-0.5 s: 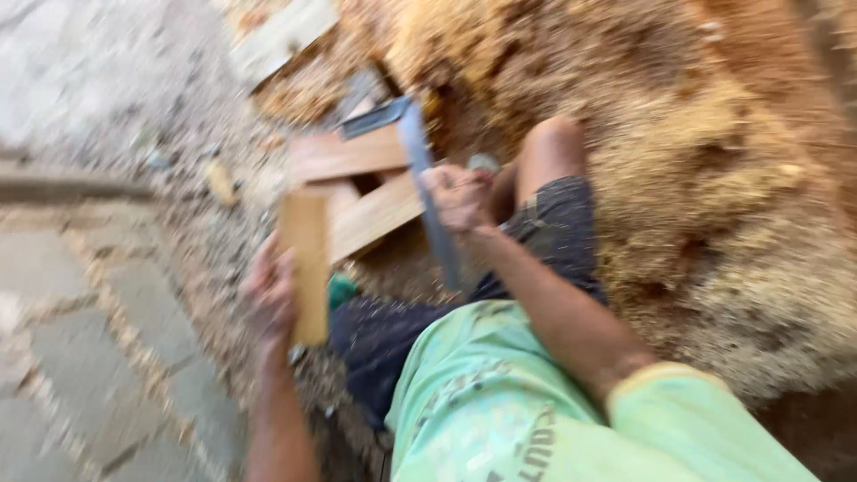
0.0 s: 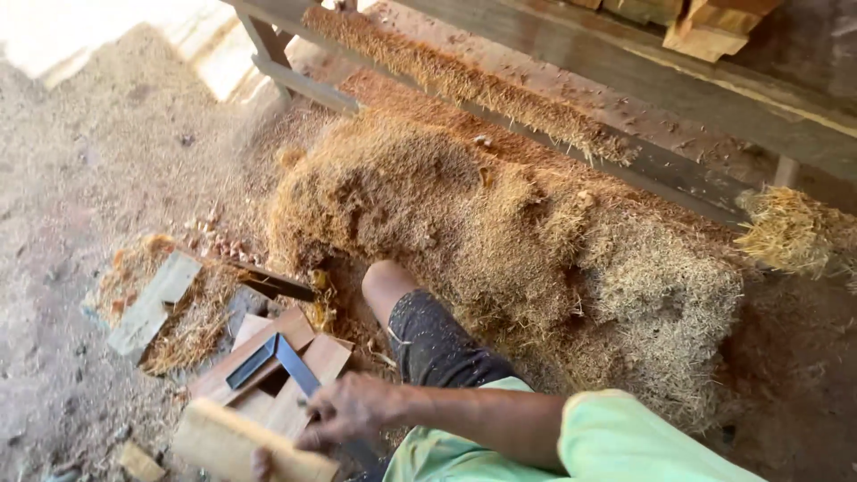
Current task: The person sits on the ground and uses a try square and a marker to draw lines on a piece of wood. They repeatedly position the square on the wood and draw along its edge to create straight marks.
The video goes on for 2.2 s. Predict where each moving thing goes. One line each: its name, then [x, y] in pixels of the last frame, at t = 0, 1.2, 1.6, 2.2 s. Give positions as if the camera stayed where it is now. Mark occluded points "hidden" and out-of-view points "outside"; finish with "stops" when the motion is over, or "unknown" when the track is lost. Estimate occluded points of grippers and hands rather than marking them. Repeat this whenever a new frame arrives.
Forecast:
metal try square with dark handle: [295, 366] [298, 331] [298, 331] [247, 434]
short yellowish wooden board: hidden [199, 388] outside outside

